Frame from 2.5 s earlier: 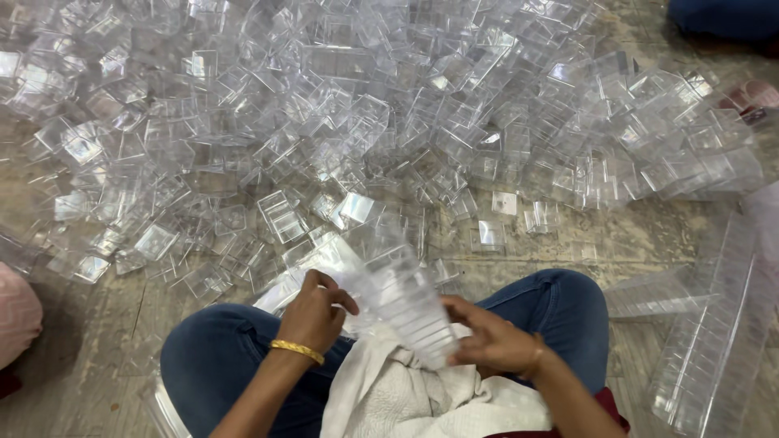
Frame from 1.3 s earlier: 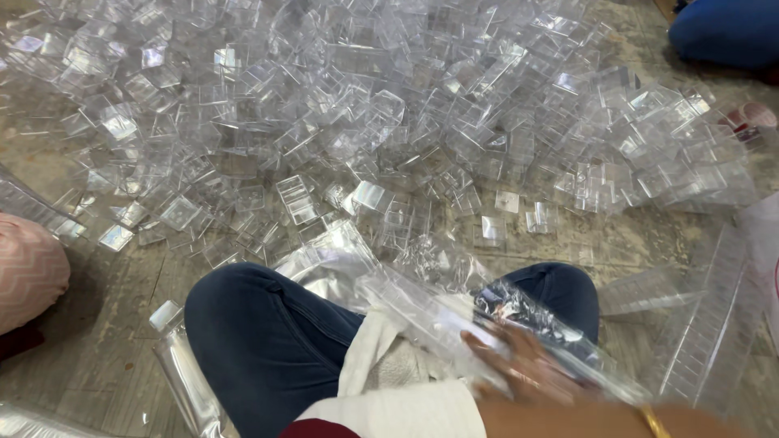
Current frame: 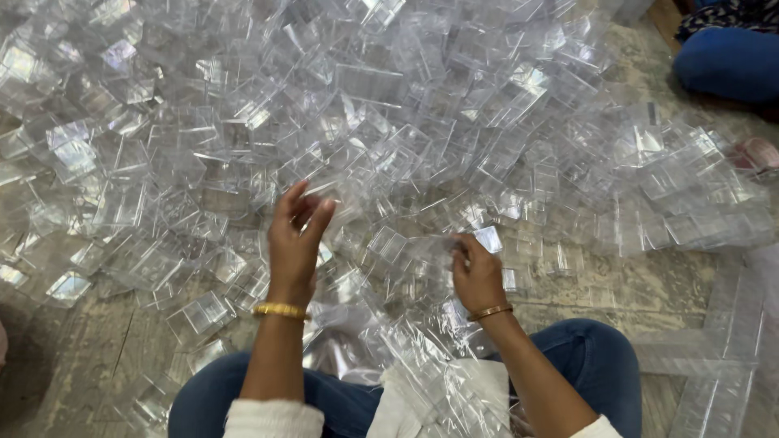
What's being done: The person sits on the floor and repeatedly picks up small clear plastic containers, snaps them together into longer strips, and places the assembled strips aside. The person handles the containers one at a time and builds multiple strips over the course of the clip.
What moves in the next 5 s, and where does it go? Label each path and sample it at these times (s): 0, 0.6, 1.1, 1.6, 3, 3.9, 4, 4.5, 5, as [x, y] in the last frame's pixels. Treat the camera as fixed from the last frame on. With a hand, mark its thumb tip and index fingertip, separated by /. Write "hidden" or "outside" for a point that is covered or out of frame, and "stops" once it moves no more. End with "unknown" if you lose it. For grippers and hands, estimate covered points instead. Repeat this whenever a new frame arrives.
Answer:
strip of nested clear containers: [323, 201] [374, 202] [434, 271] [388, 218] [441, 342] [442, 349] [435, 351] [419, 334] [427, 306]
short stack of clear containers: hidden hidden hidden hidden [500, 324] outside outside [773, 398] [682, 319]
left hand: [336, 206]/[311, 183] [370, 214]/[360, 197] [429, 286]/[425, 246] [386, 207]/[376, 182] [439, 317]/[445, 318] [456, 330]/[466, 338] [448, 325]/[460, 331] [430, 299]/[441, 300] [427, 287]/[424, 280]
right hand: [455, 254]/[449, 238] [435, 273]/[421, 258] [456, 269]/[449, 262] [398, 258]/[416, 212] [489, 354]/[493, 294] [721, 366]/[744, 347] [754, 394]/outside [729, 401]/outside [676, 341]/[700, 308]

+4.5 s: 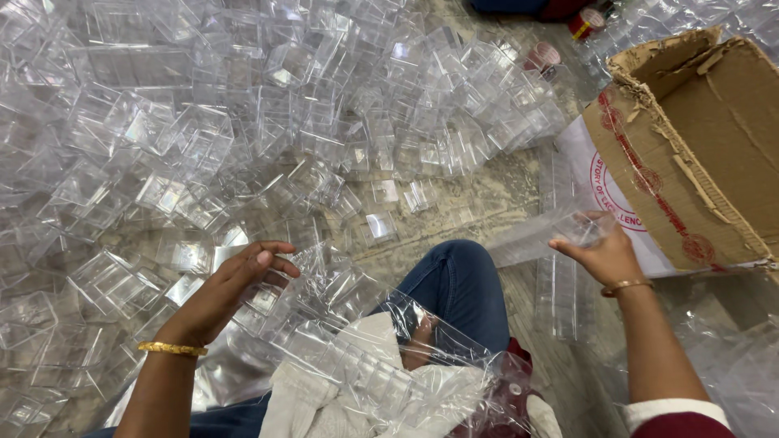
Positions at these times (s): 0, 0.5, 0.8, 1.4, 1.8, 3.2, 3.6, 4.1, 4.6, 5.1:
strip of nested clear containers: [274, 294] [281, 265] [289, 247] [295, 251] [262, 206] [213, 183] [269, 196] [311, 219] [302, 232] [288, 219]
short stack of clear containers: [582, 229] [499, 188] [371, 207] [318, 210] hidden hidden hidden hidden hidden hidden
small clear plastic container: hidden hidden hidden hidden hidden [286, 137] [344, 163] [376, 199] [519, 179] [592, 210]
left hand: [269, 254]/[293, 252] [267, 244]/[275, 241] [294, 267]/[271, 230] [304, 280]/[295, 229] [274, 245]/[241, 206] [208, 229]/[165, 186] [248, 238]/[222, 189] [278, 259]/[263, 210] [272, 266]/[255, 218] [265, 266]/[239, 215]
right hand: [556, 244]/[587, 219] [496, 208]/[511, 175] [377, 222]/[403, 179] [326, 235]/[342, 175] [323, 157]/[329, 132] [298, 115]/[288, 98] [357, 150]/[348, 135] [367, 234]/[360, 175] [513, 199]/[536, 161] [570, 222]/[600, 189]

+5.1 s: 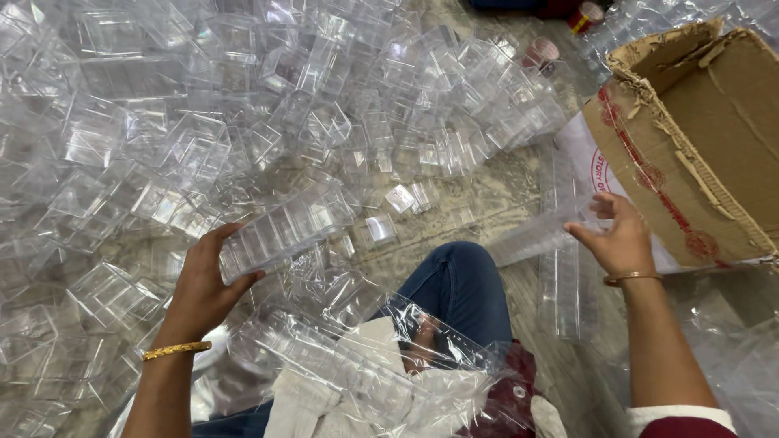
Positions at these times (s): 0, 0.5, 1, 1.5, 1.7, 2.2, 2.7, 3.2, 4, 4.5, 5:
small clear plastic container: [592, 215] [573, 214] [571, 216] [567, 222] hidden hidden hidden hidden hidden hidden hidden
small clear plastic container: [422, 196] [422, 196] [422, 196] [422, 196] [422, 196] [422, 196] [426, 199] [401, 192] [610, 212] hidden hidden
right hand: [569, 228]/[600, 194] [549, 228]/[575, 195] [551, 234]/[575, 198] [542, 242]/[570, 201] [545, 228]/[577, 175] [422, 220]/[419, 173] [422, 229]/[428, 216] [393, 201]/[413, 165] [592, 223]/[620, 185] [567, 211]/[590, 176] [449, 213]/[454, 192]

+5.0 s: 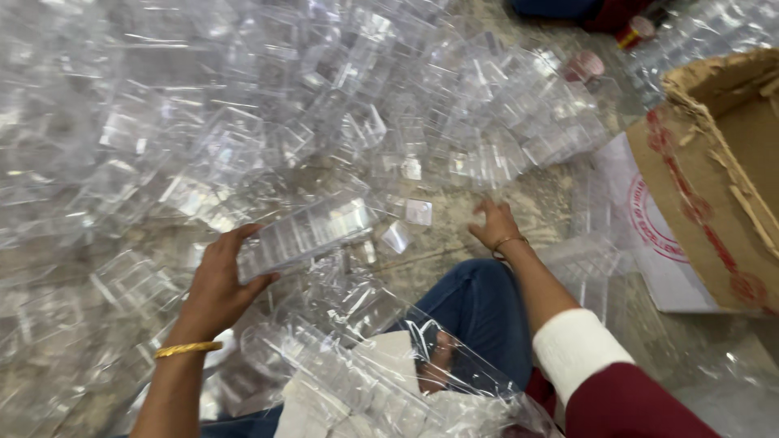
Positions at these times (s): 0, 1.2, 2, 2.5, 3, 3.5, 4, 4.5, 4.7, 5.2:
strip of nested clear containers: [307, 234] [303, 231] [301, 223] [323, 233] [330, 228] [320, 215] [318, 223] [301, 228] [298, 228] [296, 221]
long strip of small clear containers: [582, 258] [589, 267] [605, 266] stops
small clear plastic container: hidden hidden [396, 230] [410, 204] [380, 206] hidden hidden hidden hidden hidden
small clear plastic container: hidden hidden hidden hidden [391, 239] [410, 223] [461, 225] [725, 261] [703, 261] hidden
left hand: [278, 278]/[257, 227] [277, 278]/[252, 224] [273, 271]/[248, 219] [293, 279]/[271, 225] [293, 276]/[271, 224] [285, 265]/[260, 215] [283, 271]/[255, 222] [270, 283]/[240, 232] [270, 283]/[239, 233] [270, 275]/[235, 225]
right hand: [475, 227]/[482, 206] [635, 271]/[638, 235] [415, 243]/[401, 193] [427, 191]/[427, 188] [403, 200]/[393, 201] [398, 228]/[421, 215] [452, 226]/[473, 206] [691, 270]/[769, 215] [665, 277]/[717, 218] [633, 228]/[669, 191]

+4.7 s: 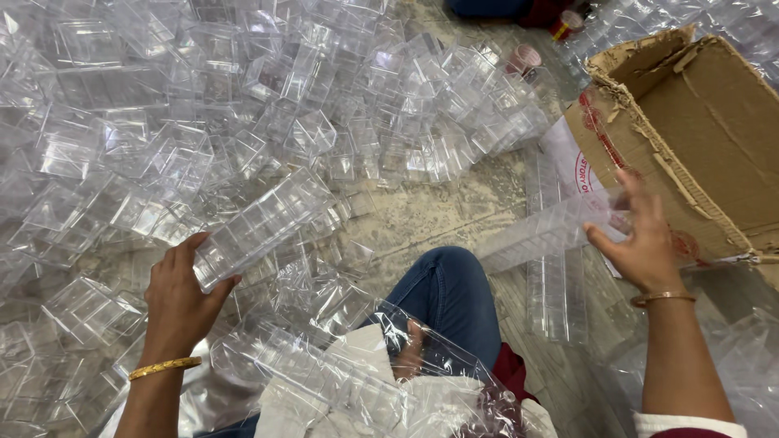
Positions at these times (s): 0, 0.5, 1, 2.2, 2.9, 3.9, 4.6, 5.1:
strip of nested clear containers: [262, 226] [258, 219] [272, 220] [277, 209] [304, 215] [313, 220] [307, 243] [308, 249]
small clear plastic container: hidden hidden hidden [375, 174] [383, 194] hidden hidden hidden
left hand: [239, 280]/[204, 236] [238, 272]/[199, 228] [239, 273]/[209, 227] [240, 269]/[208, 221] [245, 263]/[211, 214] [225, 259]/[204, 212] [253, 263]/[223, 204] [232, 292]/[205, 235]
right hand: [589, 230]/[621, 173] [553, 189]/[575, 154] [369, 226]/[376, 222] [380, 171]/[390, 170] [405, 191]/[388, 183] [420, 222]/[416, 172] [369, 284]/[374, 242] [414, 258]/[407, 208]

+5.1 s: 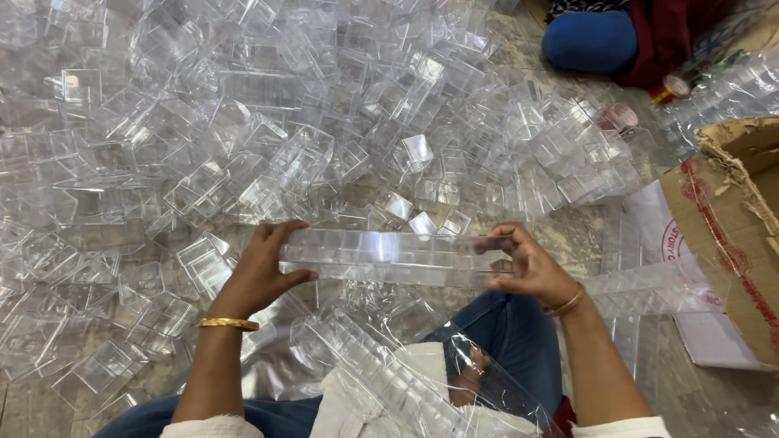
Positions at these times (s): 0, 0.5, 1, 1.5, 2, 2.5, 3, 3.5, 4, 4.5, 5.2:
strip of nested clear containers: [392, 257] [360, 236] [373, 242] [406, 248] [449, 226] [399, 173] [411, 173] [453, 204] [498, 212] [371, 320] [336, 351]
small clear plastic container: hidden [447, 297] [472, 268] [532, 230] hidden hidden hidden hidden hidden hidden hidden
short stack of clear containers: hidden hidden hidden hidden hidden hidden hidden hidden [390, 302] [266, 215] [308, 220]
left hand: [319, 280]/[308, 225] [312, 245]/[329, 208] [315, 266]/[328, 213] [350, 289]/[348, 239] [370, 276]/[380, 245] [339, 241]/[365, 235] [347, 247]/[371, 243] [366, 262]/[389, 268] [374, 271]/[398, 271] [219, 207]/[243, 170] [263, 197]/[292, 178]
right hand: [490, 287]/[488, 238] [449, 326]/[446, 278] [461, 294]/[466, 249] [528, 265]/[532, 198] [542, 190]/[551, 153] [373, 318]/[389, 255] [385, 312]/[389, 267] [427, 264]/[441, 220] [455, 269]/[457, 229] [377, 377]/[368, 323] [354, 419]/[330, 378]

